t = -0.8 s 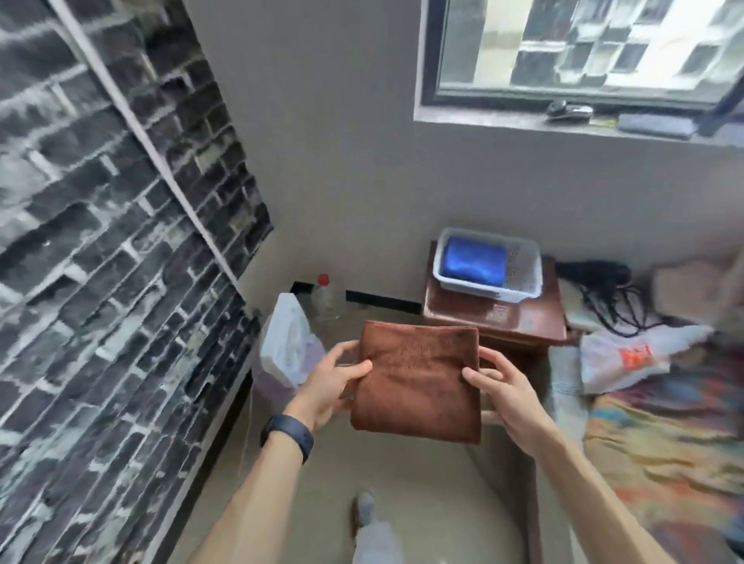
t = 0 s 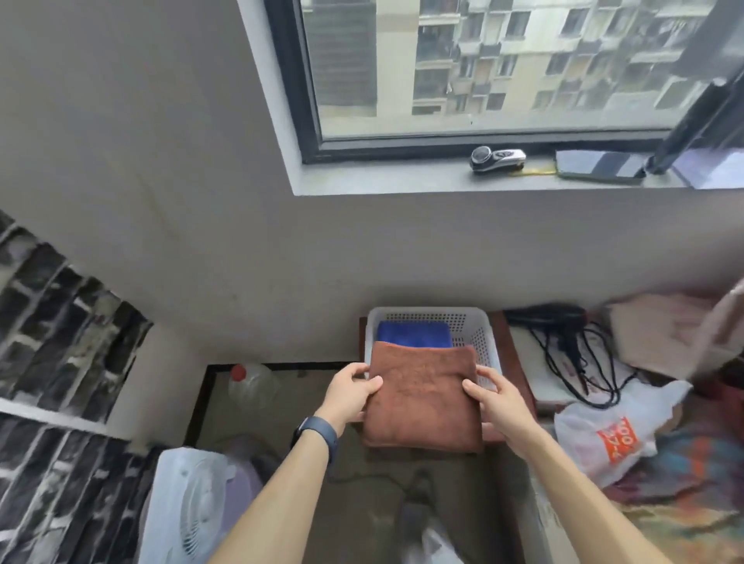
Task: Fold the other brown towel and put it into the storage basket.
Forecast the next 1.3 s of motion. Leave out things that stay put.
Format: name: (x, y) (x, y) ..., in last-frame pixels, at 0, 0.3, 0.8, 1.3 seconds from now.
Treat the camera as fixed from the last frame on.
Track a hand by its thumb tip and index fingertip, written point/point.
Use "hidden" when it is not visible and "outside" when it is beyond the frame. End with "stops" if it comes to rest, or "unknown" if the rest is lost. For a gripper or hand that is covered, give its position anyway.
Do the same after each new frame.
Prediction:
folded brown towel: (423, 397) (421, 359) (417, 351) (415, 343)
left hand: (380, 380)/(376, 370) (388, 347)/(379, 346) (382, 339)/(375, 338) (410, 346)/(401, 322)
right hand: (464, 383)/(465, 369) (454, 344)/(454, 337) (446, 337)/(448, 332) (424, 339)/(428, 320)

